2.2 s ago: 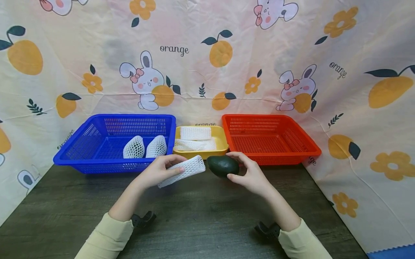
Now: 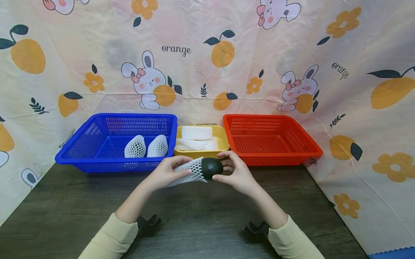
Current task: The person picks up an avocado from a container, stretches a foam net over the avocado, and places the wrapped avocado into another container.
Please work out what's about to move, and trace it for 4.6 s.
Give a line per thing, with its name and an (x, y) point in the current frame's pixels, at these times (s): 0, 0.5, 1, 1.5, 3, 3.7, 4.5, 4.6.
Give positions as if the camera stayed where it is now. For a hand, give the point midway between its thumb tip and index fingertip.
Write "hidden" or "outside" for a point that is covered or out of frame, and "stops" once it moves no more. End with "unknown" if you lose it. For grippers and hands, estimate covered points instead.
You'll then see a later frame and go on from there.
dark green avocado: (207, 168) (205, 167) (202, 169) (201, 171) (197, 175) stops
white foam net sleeve: (186, 172) (186, 172) (187, 172) (188, 174) (191, 177) (193, 178) stops
right hand: (214, 167) (216, 165) (212, 168) (211, 172) (205, 172) (202, 178) (207, 175) (207, 175)

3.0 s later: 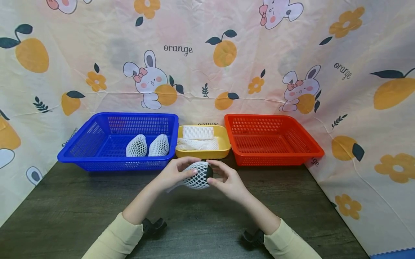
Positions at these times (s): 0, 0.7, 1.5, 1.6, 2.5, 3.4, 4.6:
dark green avocado: (198, 175) (199, 177) (200, 174) (200, 174) (203, 167) (204, 165) (208, 161)
white foam net sleeve: (193, 176) (195, 178) (196, 174) (196, 175) (198, 167) (200, 165) (205, 161)
right hand: (206, 171) (204, 177) (208, 174) (209, 174) (218, 166) (219, 167) (223, 163)

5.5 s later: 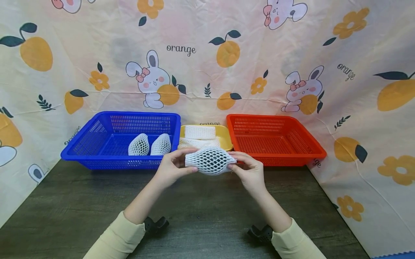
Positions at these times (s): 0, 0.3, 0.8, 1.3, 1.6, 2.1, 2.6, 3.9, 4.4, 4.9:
dark green avocado: (211, 160) (210, 157) (206, 156) (203, 156) (200, 155) (193, 153) (174, 149) (131, 135) (119, 130) (115, 129)
white foam net sleeve: (209, 160) (208, 157) (204, 155) (201, 155) (198, 155) (191, 153) (173, 148) (131, 135) (119, 130) (115, 129)
left hand: (197, 160) (191, 152) (194, 153) (196, 156) (194, 154) (187, 152) (170, 147) (129, 129) (117, 125) (112, 123)
right hand: (228, 161) (225, 162) (220, 165) (216, 166) (214, 167) (217, 166) (240, 158) (246, 155) stops

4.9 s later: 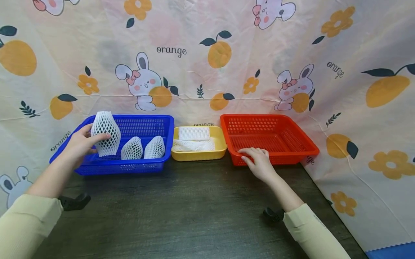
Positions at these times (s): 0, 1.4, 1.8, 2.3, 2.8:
dark green avocado: (106, 134) (105, 146) (108, 149) stops
white foam net sleeve: (106, 134) (105, 145) (108, 148) stops
left hand: (102, 128) (101, 141) (105, 148) (105, 151) (105, 151)

